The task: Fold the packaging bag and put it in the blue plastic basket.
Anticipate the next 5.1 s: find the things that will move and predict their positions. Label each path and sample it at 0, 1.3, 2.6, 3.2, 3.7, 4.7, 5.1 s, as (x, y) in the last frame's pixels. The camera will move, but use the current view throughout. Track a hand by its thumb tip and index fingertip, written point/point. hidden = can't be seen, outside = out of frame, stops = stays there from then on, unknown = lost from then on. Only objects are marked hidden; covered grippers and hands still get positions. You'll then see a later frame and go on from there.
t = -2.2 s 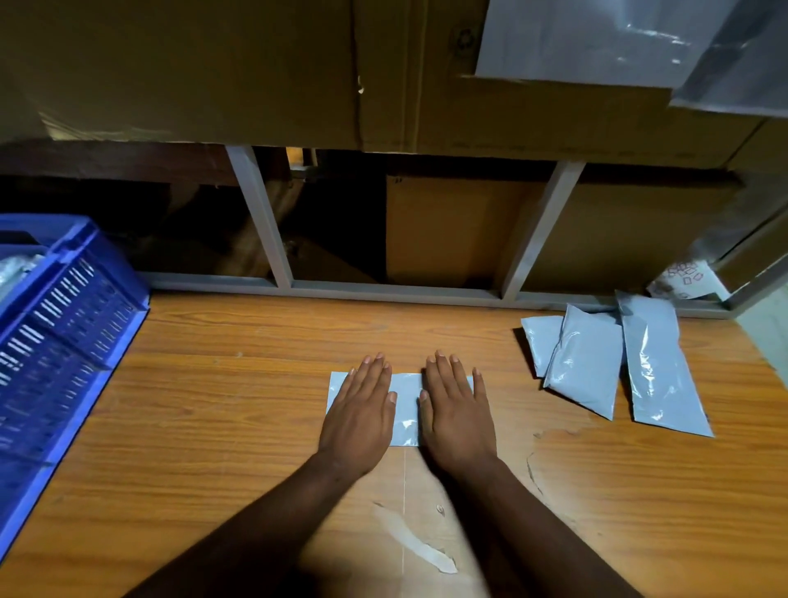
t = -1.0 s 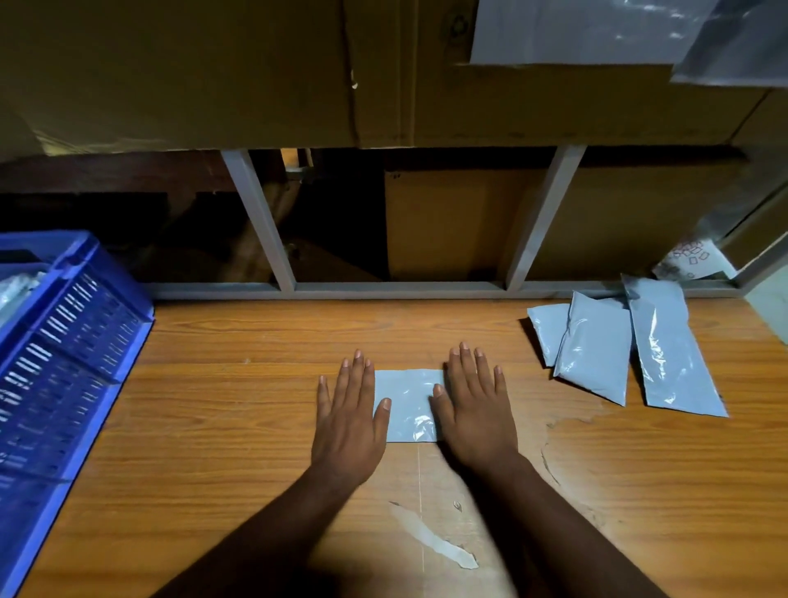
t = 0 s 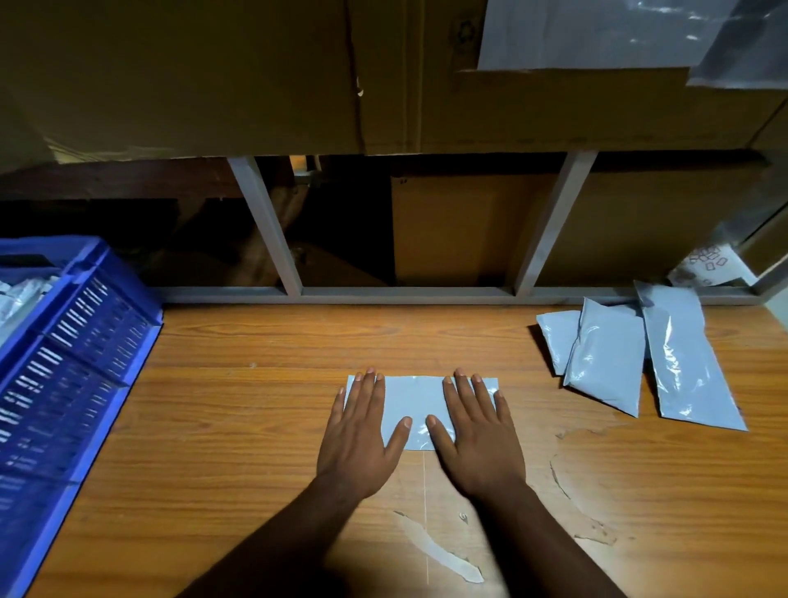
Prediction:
white plastic packaging bag: (421, 413) (400, 459) outside outside outside outside hidden
left hand: (405, 417)/(378, 373) (365, 443)/(357, 434) outside outside outside (182, 439)/(198, 404) (477, 423)/(490, 402)
right hand: (438, 418)/(454, 377) (459, 407)/(451, 404) outside outside outside (228, 414)/(219, 406) (521, 447)/(515, 447)

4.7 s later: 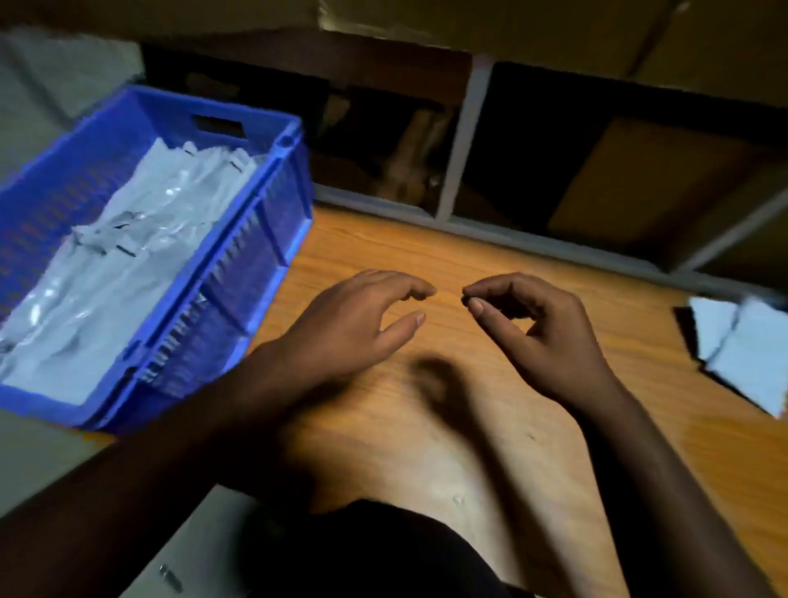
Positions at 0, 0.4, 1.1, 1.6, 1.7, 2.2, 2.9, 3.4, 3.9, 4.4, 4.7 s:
small white plastic packaging bag: (754, 355) (754, 355) (766, 358) (743, 373) (699, 377) (543, 358) (536, 367) (533, 368) stops
left hand: (418, 317)/(428, 291) (656, 381)/(670, 366) (757, 378)/(707, 372) (718, 375)/(715, 379) (669, 362)/(667, 365) (512, 322)/(518, 314) (544, 348)/(535, 322) (535, 353)/(528, 327) (535, 351)/(527, 330) (535, 362)/(521, 325) (529, 362)/(514, 330)
right hand: (476, 304)/(467, 296) (721, 412)/(722, 409) (779, 401)/(776, 396) outside outside (581, 356)/(588, 331) (557, 353)/(550, 327) (552, 355)/(546, 331) (549, 356)/(545, 331) (569, 366)/(575, 337) (561, 365)/(574, 339)

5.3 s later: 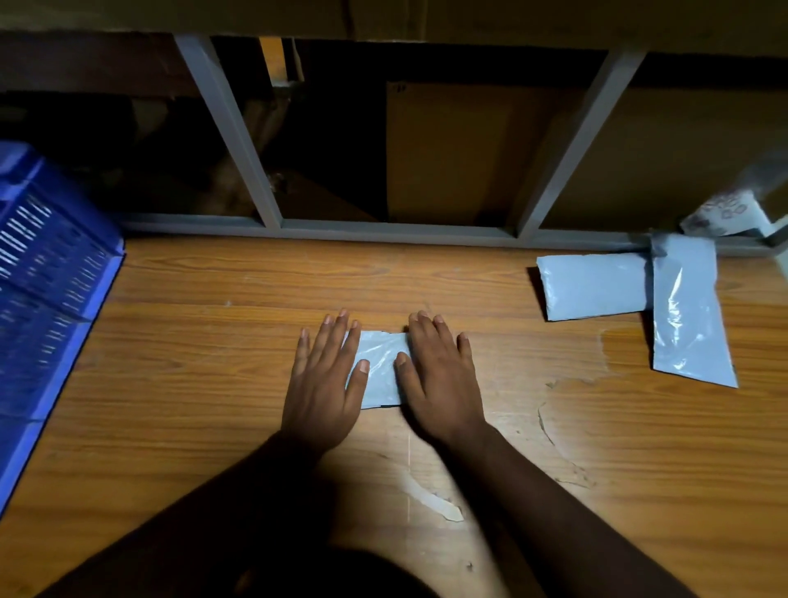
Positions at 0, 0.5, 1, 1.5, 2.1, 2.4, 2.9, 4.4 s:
small white plastic packaging bag: (383, 369) (388, 367) (384, 367) (388, 369) (390, 368) (390, 366) (389, 364) (399, 377)
left hand: (360, 361)/(356, 325) (366, 362)/(367, 334) (378, 389)/(354, 331) (381, 392)/(346, 328) (370, 372)/(375, 338) (370, 370)/(374, 338) (373, 367)/(367, 333) (352, 335)/(354, 337)
right hand: (405, 354)/(412, 319) (382, 361)/(380, 332) (407, 383)/(416, 336) (406, 391)/(429, 329) (388, 382)/(385, 344) (388, 381)/(385, 341) (398, 371)/(397, 334) (420, 368)/(433, 336)

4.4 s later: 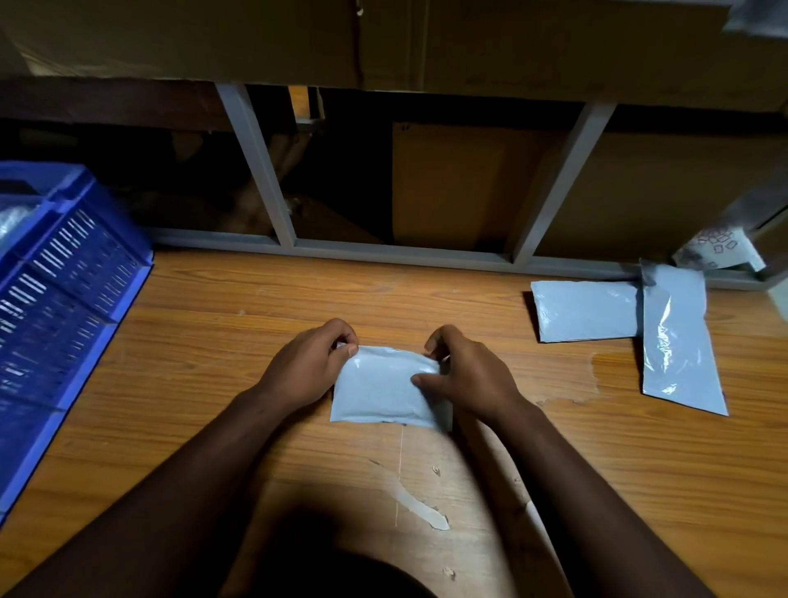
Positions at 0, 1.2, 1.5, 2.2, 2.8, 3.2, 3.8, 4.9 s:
small white plastic packaging bag: (393, 387) (397, 372) (396, 372) (396, 373) (398, 372) (393, 378) (309, 408) outside
left hand: (351, 346)/(353, 347) (381, 368)/(384, 340) (379, 368)/(385, 342) (386, 386)/(360, 337) (381, 385)/(351, 334) (368, 363)/(348, 327) (286, 399)/(282, 388) outside
right hand: (413, 379)/(426, 350) (393, 369)/(395, 338) (394, 368)/(397, 341) (416, 381)/(437, 342) (429, 383)/(447, 342) (434, 379)/(444, 341) (344, 403)/(343, 386) outside

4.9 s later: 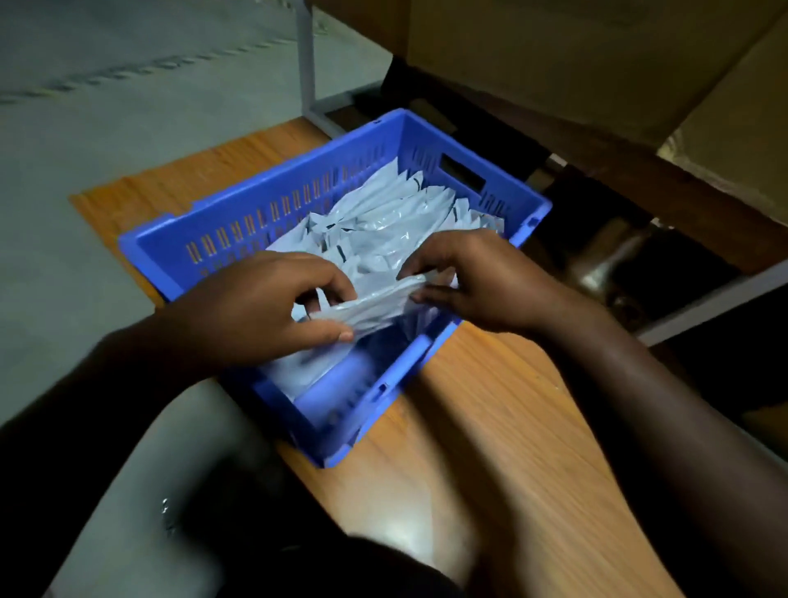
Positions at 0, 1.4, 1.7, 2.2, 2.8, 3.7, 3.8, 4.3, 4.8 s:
small white plastic packaging bag: (379, 306) (319, 344) (318, 345) (318, 345) hidden hidden hidden hidden hidden
left hand: (352, 338)/(352, 307) (305, 285)/(295, 261) (328, 255)/(338, 248) (703, 527)/(716, 522) outside outside outside outside outside/(757, 588)
right hand: (416, 294)/(404, 278) (345, 321)/(328, 281) (377, 281)/(380, 261) (750, 563)/(746, 553) outside outside outside outside outside/(767, 595)

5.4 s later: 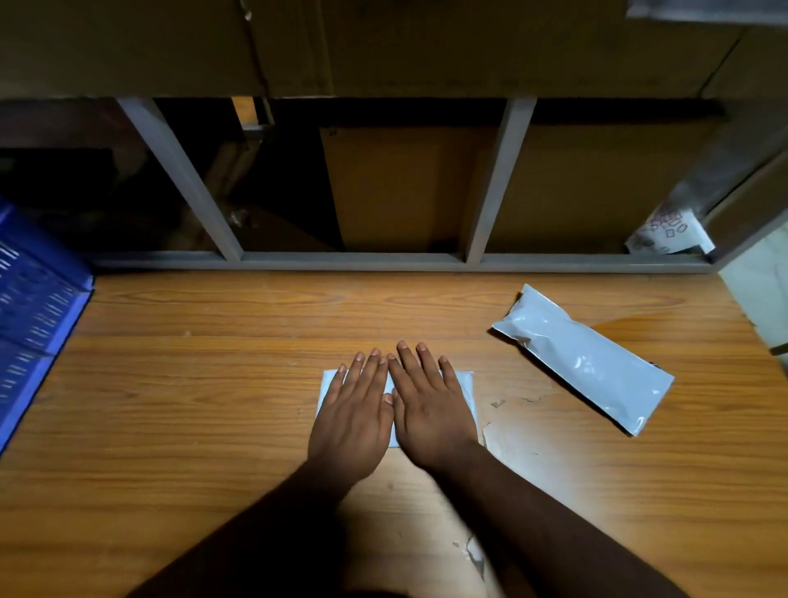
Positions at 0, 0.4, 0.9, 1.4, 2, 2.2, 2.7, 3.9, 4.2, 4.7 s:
white plastic packaging bag: (396, 408) (394, 405) (394, 404) (397, 404) (395, 408) (396, 408) (396, 400) (391, 390) stops
left hand: (385, 397)/(381, 364) (383, 403)/(356, 357) (377, 399)/(357, 357) (377, 396)/(374, 363) (381, 412)/(366, 367) (389, 419)/(362, 366) (359, 386)/(350, 349) (351, 407)/(358, 390) (374, 387)/(366, 350) (374, 395)/(344, 353)
right hand: (398, 395)/(395, 362) (416, 396)/(430, 354) (415, 394)/(429, 351) (396, 392)/(395, 358) (405, 413)/(415, 367) (412, 417)/(423, 368) (442, 399)/(438, 368) (426, 399)/(417, 385) (393, 383)/(387, 352) (418, 382)/(426, 342)

